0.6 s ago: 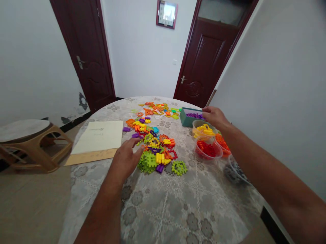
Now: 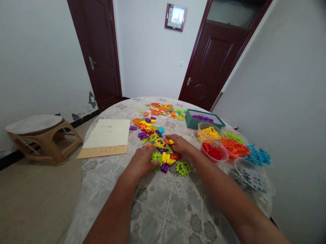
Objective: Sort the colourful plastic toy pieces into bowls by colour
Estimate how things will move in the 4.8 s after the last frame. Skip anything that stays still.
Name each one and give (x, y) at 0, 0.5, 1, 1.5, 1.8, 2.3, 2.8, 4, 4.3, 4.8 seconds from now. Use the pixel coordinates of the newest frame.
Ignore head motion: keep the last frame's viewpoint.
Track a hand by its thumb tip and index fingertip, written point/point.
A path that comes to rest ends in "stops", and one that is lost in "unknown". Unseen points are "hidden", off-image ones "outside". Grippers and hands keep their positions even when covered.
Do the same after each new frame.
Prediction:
small yellow toy piece: (171, 142) (183, 155) hidden hidden hidden (209, 128) hidden hidden hidden hidden
orange lattice toy piece: hidden hidden (189, 149) (181, 158) (177, 156) (172, 149) (173, 153) (223, 149) (242, 144) hidden
yellow ridged toy piece: (166, 158) (171, 172) stops
lime green square frame piece: (183, 168) (193, 179) stops
left hand: (158, 163)/(157, 149) (163, 166)/(163, 155) (167, 155)/(169, 146) (177, 158)/(175, 160) (175, 154)/(171, 158) (170, 149)/(167, 151) (170, 152)/(171, 152) (164, 145)/(161, 145) (159, 145)/(156, 142) (155, 151)/(153, 147)
right hand: (174, 146)/(167, 136) (181, 159)/(176, 157) (183, 152)/(182, 152) (175, 164)/(175, 162) (180, 158)/(175, 157) (207, 130)/(204, 130) (201, 141)/(196, 139) (232, 149)/(228, 149) (248, 143)/(246, 142) (228, 151)/(223, 148)

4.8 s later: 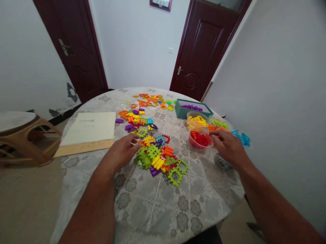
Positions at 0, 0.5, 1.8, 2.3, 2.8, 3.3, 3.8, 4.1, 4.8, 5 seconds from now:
yellow ridged toy piece: (158, 163) (157, 164) (170, 143) (170, 143) (196, 119) hidden hidden hidden hidden hidden
bunch of lime green lattice pieces: (153, 152) (153, 152) (153, 152) (153, 152) (153, 152) (153, 152) (156, 146) (157, 143) (157, 147) (157, 147)
left hand: (141, 144)/(140, 139) (147, 155)/(150, 147) (149, 158)/(151, 144) (148, 149)/(150, 137) (148, 146)/(149, 134) (147, 146)/(147, 133) (143, 147)/(149, 134) (148, 150)/(154, 132) (152, 147)/(158, 141) (154, 151)/(160, 137)
right hand: (212, 137)/(208, 135) (157, 171)/(155, 158) (175, 142)/(174, 145) (175, 143)/(175, 144) (199, 122)/(198, 122) (173, 138)/(171, 135) (161, 152)/(161, 139) (163, 150)/(163, 137) (160, 153)/(161, 143) (161, 153)/(161, 141)

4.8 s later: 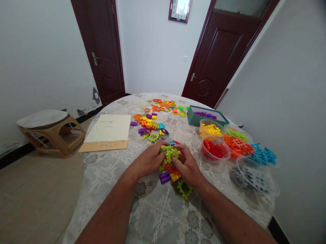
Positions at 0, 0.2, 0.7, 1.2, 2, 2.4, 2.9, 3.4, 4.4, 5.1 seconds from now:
bunch of lime green lattice pieces: (171, 153) (171, 153) (174, 151) (170, 153) (173, 151) (174, 152) (171, 150) (181, 153) (241, 132) (238, 134)
left hand: (165, 152)/(170, 147) (166, 156)/(172, 142) (158, 163)/(163, 150) (157, 164)/(162, 156) (167, 157)/(169, 148) (169, 156)/(172, 148) (164, 151)/(167, 144) (171, 149)/(171, 145) (153, 135)/(150, 135) (171, 160)/(173, 153)
right hand: (172, 159)/(173, 149) (173, 159)/(174, 147) (177, 155)/(175, 151) (172, 158)/(171, 156) (174, 156)/(175, 153) (178, 155)/(177, 150) (178, 152)/(175, 145) (182, 152)/(180, 146) (247, 121)/(248, 121) (197, 184)/(193, 168)

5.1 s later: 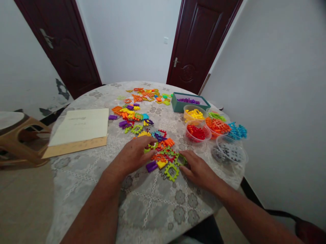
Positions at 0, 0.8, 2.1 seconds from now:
lime green square frame piece: (181, 160) (170, 150) (174, 148)
lime green square frame piece: (172, 171) (172, 171) (170, 153)
left hand: (155, 150)/(157, 143) (162, 175)/(170, 166) (167, 159)/(166, 153)
right hand: (182, 167)/(177, 153) (173, 154)/(168, 144) (176, 148)/(176, 145)

